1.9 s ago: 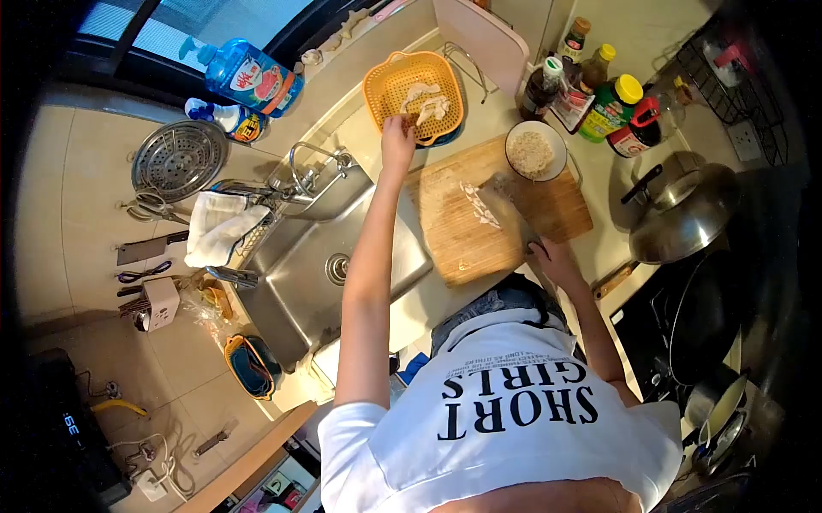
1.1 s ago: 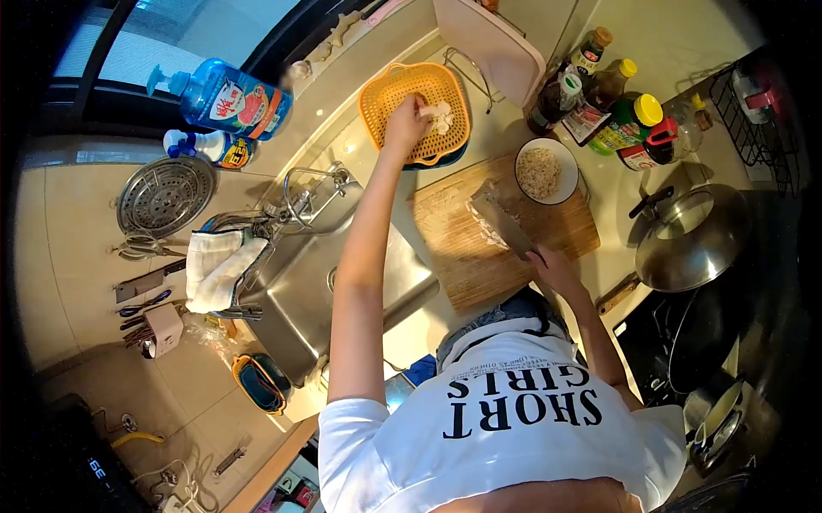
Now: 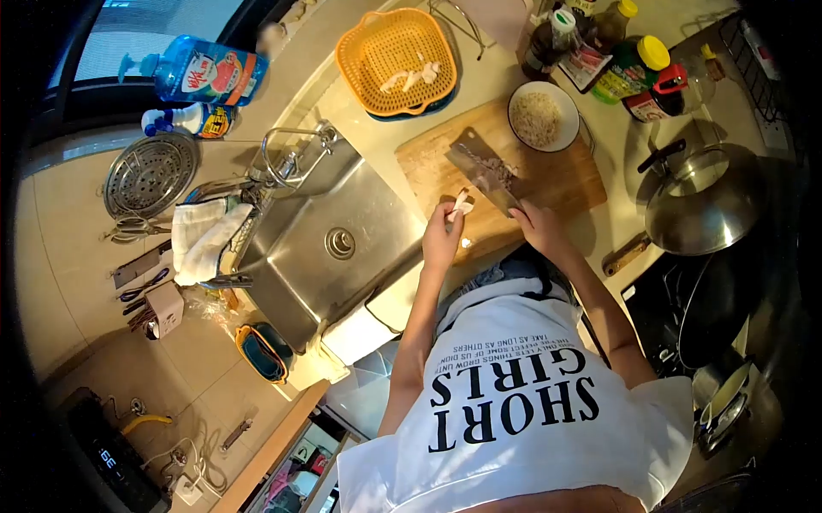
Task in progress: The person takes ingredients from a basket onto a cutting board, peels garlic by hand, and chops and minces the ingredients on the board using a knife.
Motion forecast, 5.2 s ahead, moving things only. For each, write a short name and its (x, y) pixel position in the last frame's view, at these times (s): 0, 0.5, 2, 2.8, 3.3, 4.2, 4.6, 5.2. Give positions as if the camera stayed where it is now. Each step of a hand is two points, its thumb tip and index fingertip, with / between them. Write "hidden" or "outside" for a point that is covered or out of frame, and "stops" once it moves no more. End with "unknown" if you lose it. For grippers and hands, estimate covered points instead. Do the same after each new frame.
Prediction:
steel cleaver: (485, 180) (478, 188) (476, 195) (451, 174) (460, 201) (456, 197) (450, 174) (457, 204)
right hand: (514, 211)/(520, 214) (505, 218)/(513, 218) (504, 226)/(513, 227) (478, 199)/(484, 194) (493, 225)/(502, 222) (492, 224)/(494, 215) (483, 200)/(487, 195) (500, 232)/(498, 225)

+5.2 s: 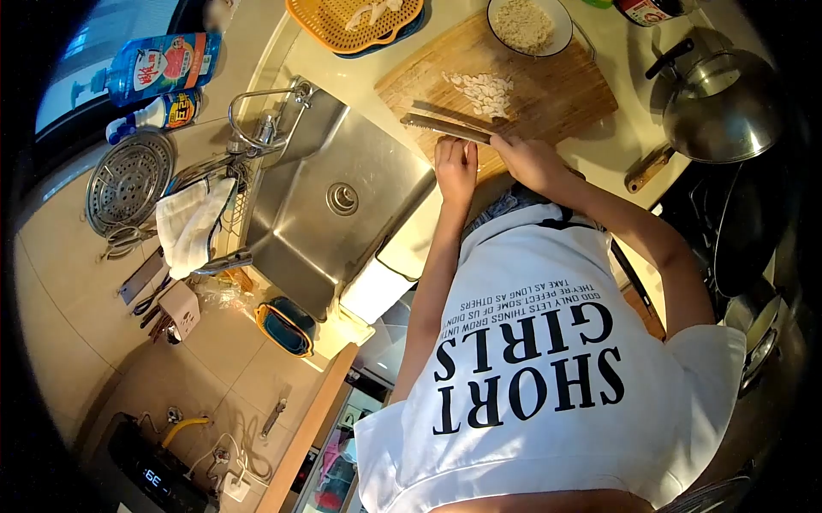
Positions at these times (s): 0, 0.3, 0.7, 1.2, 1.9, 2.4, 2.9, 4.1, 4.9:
steel cleaver: (451, 128) (449, 129) (450, 134) (443, 115) (450, 100) (444, 137) (440, 135) (437, 138) (435, 116)
right hand: (505, 152)/(502, 144) (508, 154)/(499, 141) (509, 153)/(498, 139) (491, 137)/(488, 125) (496, 125)/(496, 114) (505, 154)/(494, 146) (493, 157)/(487, 145) (492, 158)/(486, 147) (486, 140)/(485, 130)

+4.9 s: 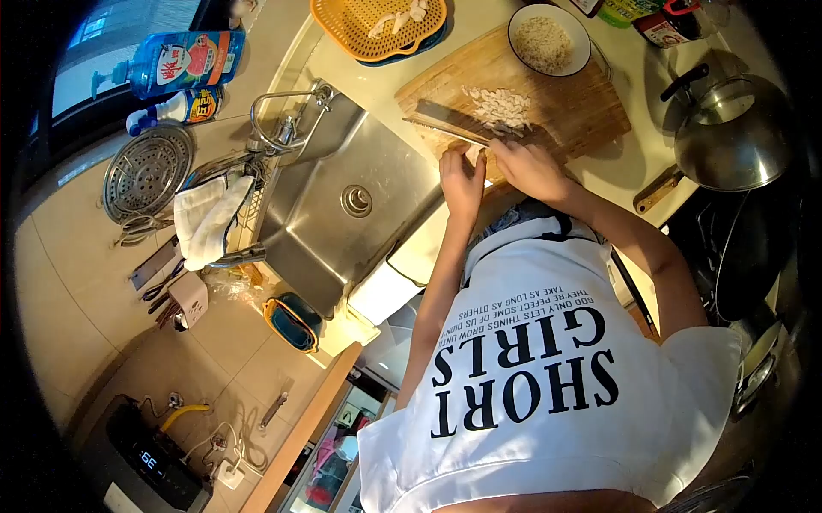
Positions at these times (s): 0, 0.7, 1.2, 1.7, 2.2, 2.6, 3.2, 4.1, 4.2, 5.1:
steel cleaver: (452, 130) (462, 139) (452, 99) (464, 142) (430, 125) (444, 119) (452, 132) (460, 143) (464, 139) (472, 136)
right hand: (501, 155)/(500, 146) (510, 168)/(501, 155) (492, 130)/(491, 122) (513, 170)/(509, 161) (474, 150)/(470, 137) (486, 142)/(486, 133) (496, 159)/(495, 150) (505, 167)/(507, 160) (506, 167)/(512, 162) (522, 160)/(513, 144)

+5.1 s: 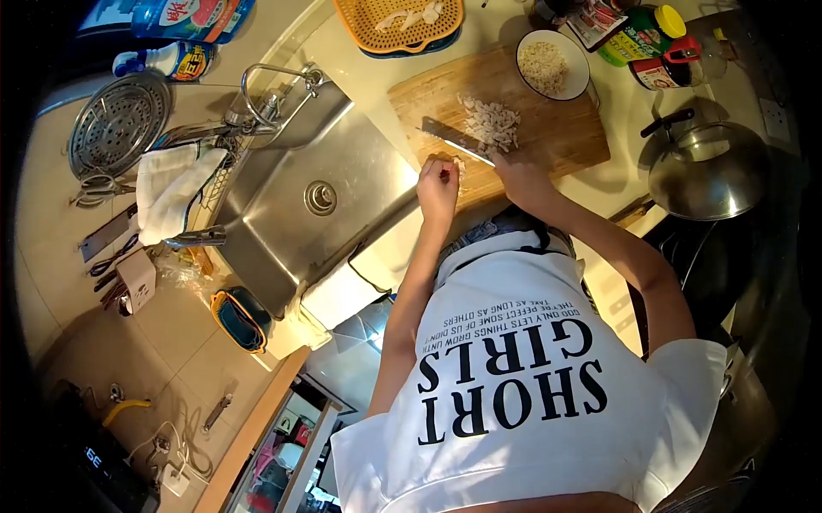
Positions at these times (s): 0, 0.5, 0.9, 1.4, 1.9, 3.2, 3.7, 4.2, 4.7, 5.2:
steel cleaver: (460, 144) (444, 115) (449, 148) (430, 124) (450, 142) (429, 134) (440, 146) (427, 136) (446, 148) (443, 151)
left hand: (454, 166)/(451, 168) (458, 173)/(449, 163) (456, 174)/(451, 164) (457, 175)/(454, 167) (456, 171)/(454, 170) (457, 171)/(454, 170) (456, 175)/(453, 173) (455, 182)/(456, 171) stops
right hand: (506, 174)/(499, 158) (485, 146)/(485, 140) (492, 176)/(493, 172) (465, 152)/(466, 144) (486, 172)/(493, 167) (476, 160)/(474, 153) (489, 173)/(484, 161) (466, 157)/(469, 147) (484, 171)/(488, 164) (482, 169)/(487, 164)

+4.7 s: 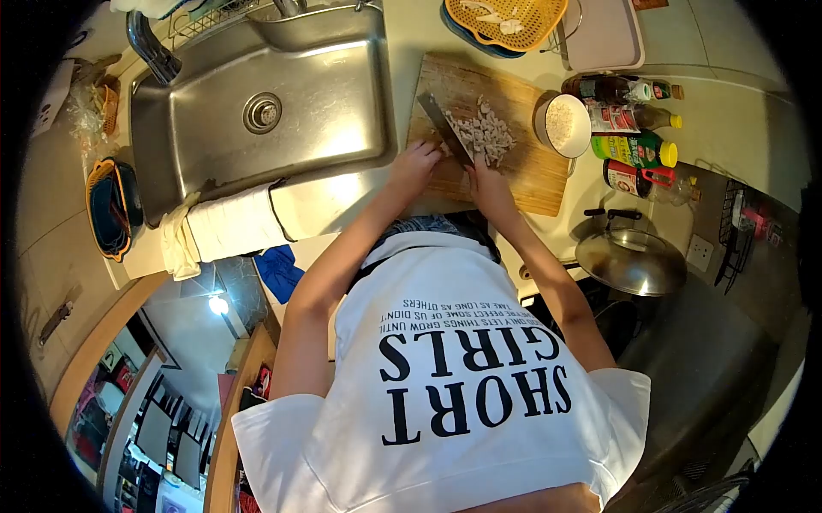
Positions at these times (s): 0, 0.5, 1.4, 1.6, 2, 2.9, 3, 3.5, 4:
steel cleaver: (447, 131) (447, 131) (443, 125) (436, 104) (447, 136) (462, 118) (460, 123) (442, 118) (527, 105)
handful of pale garlic pieces: (442, 149) (442, 148) (441, 151) (443, 150) (441, 151) (448, 151) (447, 151) (441, 149) (491, 141)
left hand: (435, 166)/(439, 157) (433, 167)/(439, 156) (432, 169)/(437, 160) (432, 169)/(438, 159) (431, 167)/(441, 157) (443, 157)/(443, 156) (442, 158)/(444, 155) (442, 157)/(440, 157) (488, 143)/(484, 139)
right hand: (469, 169)/(475, 166) (473, 166)/(478, 164) (467, 162)/(473, 159) (462, 142)/(469, 139) (472, 173)/(478, 169) (479, 163)/(482, 158) (477, 171)/(481, 168) (458, 172)/(462, 162) (536, 154)/(538, 155)

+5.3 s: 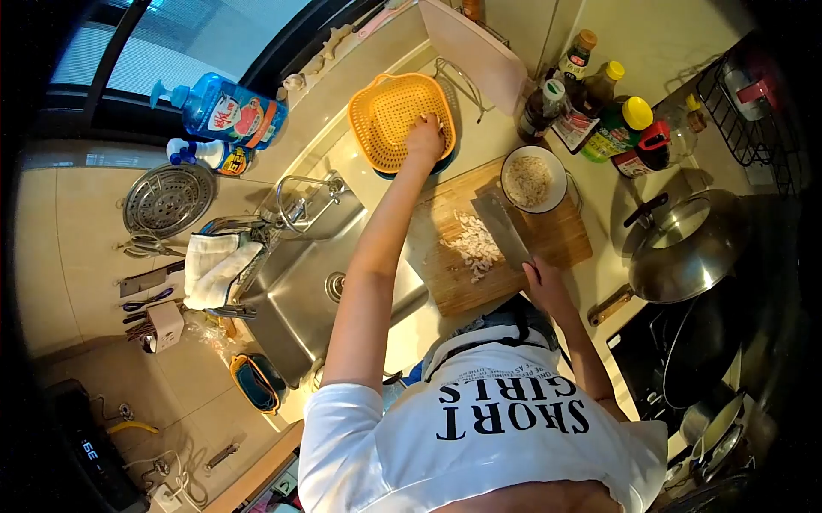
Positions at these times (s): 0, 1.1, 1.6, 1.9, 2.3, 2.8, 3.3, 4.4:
steel cleaver: (503, 231) (480, 249) (462, 265) (463, 257) (461, 247) (464, 241) (458, 234) (448, 223)
handful of pale garlic pieces: (428, 122) (451, 273) (447, 278) (442, 270) (445, 267) stops
left hand: (444, 134)/(431, 121) (458, 273)/(453, 268) (449, 282)/(443, 278) (447, 270)/(443, 267) (446, 261)/(438, 254) (454, 259)/(448, 255) stops
right hand: (526, 265)/(531, 264) (507, 278)/(513, 277) (491, 289)/(497, 287) (489, 286)/(494, 284) (487, 276)/(493, 276) (487, 276)/(492, 274) (479, 266)/(484, 261) (474, 254)/(477, 245)

